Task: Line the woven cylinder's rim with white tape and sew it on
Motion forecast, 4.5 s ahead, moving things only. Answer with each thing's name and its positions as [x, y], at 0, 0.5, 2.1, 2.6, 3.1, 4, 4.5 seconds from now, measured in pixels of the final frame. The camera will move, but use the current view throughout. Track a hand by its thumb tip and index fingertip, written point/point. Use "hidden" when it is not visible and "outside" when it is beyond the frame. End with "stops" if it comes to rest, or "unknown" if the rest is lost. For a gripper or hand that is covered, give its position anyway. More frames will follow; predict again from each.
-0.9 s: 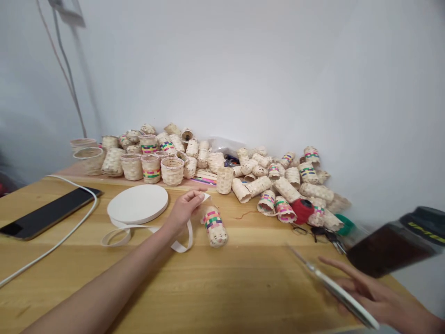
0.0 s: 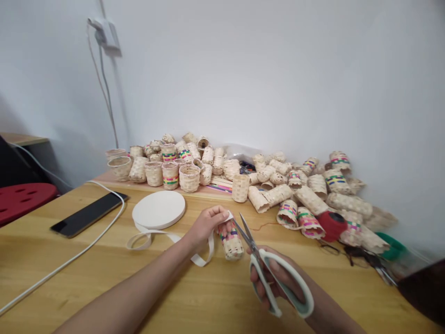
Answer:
woven cylinder with colored bands: [231, 241] [231, 241] [231, 241] [231, 241] [231, 241] [251, 228] [236, 229]
white-handled scissors: [268, 269] [266, 266] [248, 253] [322, 249] [331, 257] [353, 275] [353, 275]
short white tape strip: hidden hidden hidden hidden hidden [198, 230] [214, 234]
long loose end of white tape roll: [200, 261] [199, 261] [191, 256] [185, 249] [188, 250] [160, 232] [161, 231]
left hand: [233, 214]/[230, 221] [233, 215]/[231, 221] [230, 222]/[225, 226] [216, 201]/[213, 207] [219, 194]/[220, 203] [179, 184]/[187, 173] [213, 234]/[212, 236]
right hand: [269, 259]/[255, 268] [269, 259]/[251, 265] [244, 247]/[234, 250] [313, 253]/[310, 231] [324, 260]/[319, 244] [250, 221]/[254, 195] [233, 231]/[242, 205]

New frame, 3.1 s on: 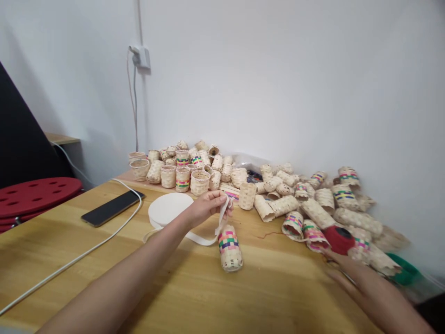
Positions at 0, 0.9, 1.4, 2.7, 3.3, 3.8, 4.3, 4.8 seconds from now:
woven cylinder with colored bands: [229, 248] [256, 233] [242, 232] [222, 220] stops
white-handled scissors: [334, 267] [358, 289] stops
short white tape strip: hidden [205, 232] [220, 237] [239, 244] [239, 249] stops
long loose end of white tape roll: [204, 241] [174, 228] [177, 226] stops
left hand: [229, 198]/[229, 207] [192, 187]/[199, 177] [219, 236]/[219, 239] [235, 243]/[228, 248] [239, 250]/[233, 254] stops
right hand: [326, 272]/[322, 257] [255, 227]/[260, 203] [239, 235]/[248, 211] [250, 243]/[247, 227] [241, 248]/[239, 251] stops

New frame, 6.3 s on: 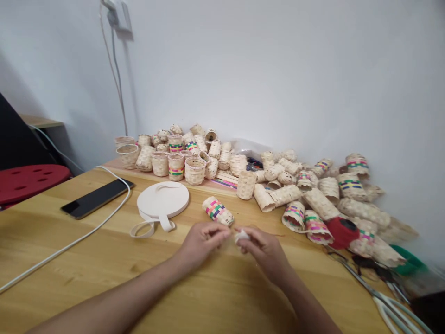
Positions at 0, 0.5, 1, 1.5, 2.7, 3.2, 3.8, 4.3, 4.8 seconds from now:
woven cylinder with colored bands: [218, 212] [219, 212] [225, 218] [234, 240] [218, 227] [223, 237] [227, 249] [229, 251] [238, 266]
short white tape strip: [241, 237] [269, 226] [268, 215] [241, 246] [233, 225] [227, 223] [241, 237] [242, 239] [246, 259]
left hand: [230, 232]/[231, 239] [213, 203]/[210, 204] [228, 215]/[226, 217] [234, 243]/[229, 240] [218, 219]/[212, 224] [221, 221]/[212, 227] [231, 241]/[225, 244] [231, 245]/[226, 251] [238, 267]/[231, 274]
right hand: [240, 241]/[233, 233] [291, 215]/[283, 211] [295, 214]/[288, 210] [250, 243]/[245, 245] [251, 227]/[251, 229] [250, 230]/[246, 214] [258, 233]/[257, 240] [258, 231]/[255, 235] [254, 234]/[251, 239]

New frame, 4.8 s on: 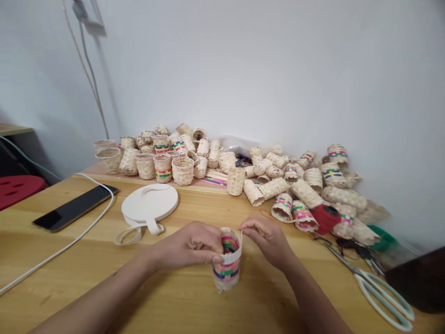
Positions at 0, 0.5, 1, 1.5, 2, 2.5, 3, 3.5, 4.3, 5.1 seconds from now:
woven cylinder with colored bands: [227, 262] [233, 274] [237, 259] [228, 241] [230, 231] [231, 223] [223, 225] [222, 237] [220, 270] [221, 277]
short white tape strip: [234, 254] [241, 276] [240, 263] [231, 235] [232, 238] [233, 234] [225, 230] [229, 231] [234, 282] [231, 300]
left hand: [226, 262]/[220, 270] [228, 285]/[223, 293] [229, 257]/[229, 227] [219, 222]/[222, 223] [218, 220]/[222, 223] [234, 240]/[229, 208] [229, 235]/[223, 208] [218, 236]/[226, 213] [202, 289]/[230, 254] [200, 304]/[237, 273]
right hand: [242, 228]/[240, 233] [240, 240]/[237, 244] [248, 234]/[246, 236] [245, 228]/[247, 229] [246, 230]/[249, 232] [245, 232]/[247, 235] [243, 231]/[242, 235] [254, 225]/[253, 228] [248, 249]/[245, 253] [242, 257]/[241, 262]

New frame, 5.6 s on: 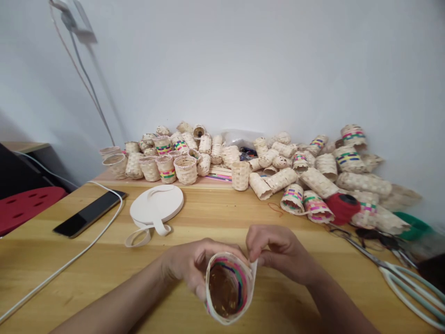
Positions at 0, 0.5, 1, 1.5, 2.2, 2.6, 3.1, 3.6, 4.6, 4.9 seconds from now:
woven cylinder with colored bands: [229, 286] [230, 280] [235, 271] [239, 250] [231, 238] [232, 237] [235, 230] [231, 235] [211, 208] [210, 210]
short white tape strip: [242, 310] [229, 309] [237, 269] [236, 229] [234, 226] [234, 228] [234, 231] [231, 236] [215, 204] [214, 205]
needle with red thread: [275, 209] [275, 209] [275, 209] [275, 209] [275, 209] [275, 209] [275, 209] [264, 210] [244, 212] [220, 212]
left hand: [200, 325]/[246, 279] [204, 312]/[250, 263] [223, 264]/[235, 235] [228, 226]/[228, 228] [238, 239]/[238, 216] [238, 244]/[239, 216] [229, 231]/[233, 223] [233, 239]/[235, 241] [210, 207]/[210, 212] [212, 207]/[213, 211]
right hand: [252, 261]/[252, 265] [247, 259]/[251, 259] [250, 242]/[251, 245] [249, 228]/[252, 234] [248, 229]/[248, 233] [248, 228]/[245, 223] [241, 232]/[239, 237] [236, 238]/[233, 240] [247, 210]/[245, 213] [226, 213]/[220, 212]

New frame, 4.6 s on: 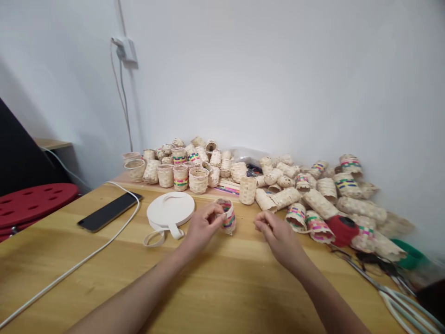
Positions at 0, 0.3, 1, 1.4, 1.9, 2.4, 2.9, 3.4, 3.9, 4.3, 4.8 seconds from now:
woven cylinder with colored bands: [225, 216] [223, 218] [227, 222] [225, 215] [227, 214] [231, 216] [230, 215] [225, 209] [220, 206] [228, 213] [236, 222]
short white tape strip: [229, 212] [227, 214] [230, 219] [232, 219] [237, 219] [238, 221] [237, 222] [231, 215] [227, 211] [237, 217] [242, 229]
needle with red thread: [254, 222] [236, 219] [235, 223] [234, 223] [236, 229] [239, 227] [240, 228] [249, 226] [253, 224] [236, 222] [244, 213]
left hand: [225, 215]/[224, 219] [226, 215]/[225, 220] [230, 222]/[230, 226] [229, 223]/[231, 226] [234, 228]/[233, 235] [234, 228]/[236, 231] [235, 230]/[235, 232] [228, 221]/[230, 223] [223, 217]/[226, 218] [232, 228]/[236, 229] [237, 235]/[241, 240]
right hand: [257, 221]/[254, 224] [239, 221]/[233, 220] [238, 227]/[231, 224] [239, 228]/[231, 225] [238, 228]/[237, 234] [237, 230]/[240, 225] [239, 230]/[238, 238] [258, 214]/[251, 211] [275, 211]/[269, 208] [237, 223]/[234, 225] [251, 186]/[252, 193]

